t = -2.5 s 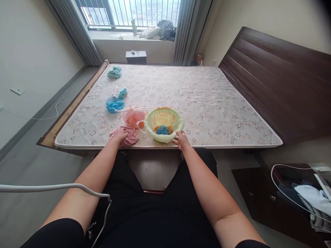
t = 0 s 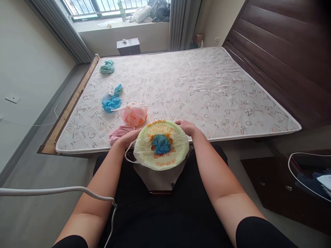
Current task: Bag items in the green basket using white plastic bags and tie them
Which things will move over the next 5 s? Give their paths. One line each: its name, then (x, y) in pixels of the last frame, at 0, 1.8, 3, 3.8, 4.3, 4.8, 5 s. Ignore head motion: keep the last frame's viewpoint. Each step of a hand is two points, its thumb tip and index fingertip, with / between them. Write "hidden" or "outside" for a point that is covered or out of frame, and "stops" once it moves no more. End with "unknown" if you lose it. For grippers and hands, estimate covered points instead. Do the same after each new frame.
white plastic bag with orange print: (161, 143) (154, 126) (153, 120) (151, 123) (151, 121) (152, 125) (153, 127)
green plastic basket: (161, 146) (154, 129) (153, 132) stops
left hand: (145, 131)/(146, 130) (122, 118)/(132, 122) (126, 128)/(122, 129) (115, 125)/(116, 125) (101, 111)/(109, 111) (137, 106)/(138, 109) (149, 111)/(142, 109)
right hand: (172, 129)/(172, 127) (174, 116)/(173, 119) (180, 120)/(186, 121) (184, 115)/(188, 116) (189, 99)/(186, 107) (154, 111)/(150, 100) (150, 110)/(143, 108)

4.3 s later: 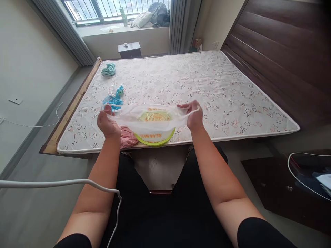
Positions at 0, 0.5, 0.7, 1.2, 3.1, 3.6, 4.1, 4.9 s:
white plastic bag with orange print: (152, 121) (153, 124) (154, 125) (157, 126) (155, 126) (155, 130) stops
left hand: (104, 111)/(111, 111) (139, 106)/(140, 109) (150, 111)/(144, 109) (159, 118)/(156, 110) (128, 110)/(127, 115) (155, 119)/(154, 122) (153, 117)/(156, 118) (157, 117)/(157, 122)
right hand: (188, 99)/(186, 107) (155, 110)/(151, 101) (151, 110)/(144, 108) (153, 101)/(155, 102) (179, 100)/(180, 109) (149, 118)/(150, 114) (161, 105)/(164, 107) (155, 112)/(153, 103)

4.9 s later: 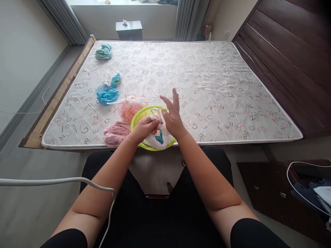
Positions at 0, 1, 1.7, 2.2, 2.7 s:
white plastic bag with orange print: (158, 134) (157, 134) (157, 134) (159, 128) (156, 127)
left hand: (161, 119)/(160, 124) (160, 122)/(158, 123) (160, 121)/(160, 119) (150, 120)/(153, 122) (127, 127)/(128, 131)
right hand: (158, 112)/(156, 100) (156, 125)/(155, 118) (157, 119)/(154, 113) (177, 107)/(180, 108) (188, 113)/(191, 114)

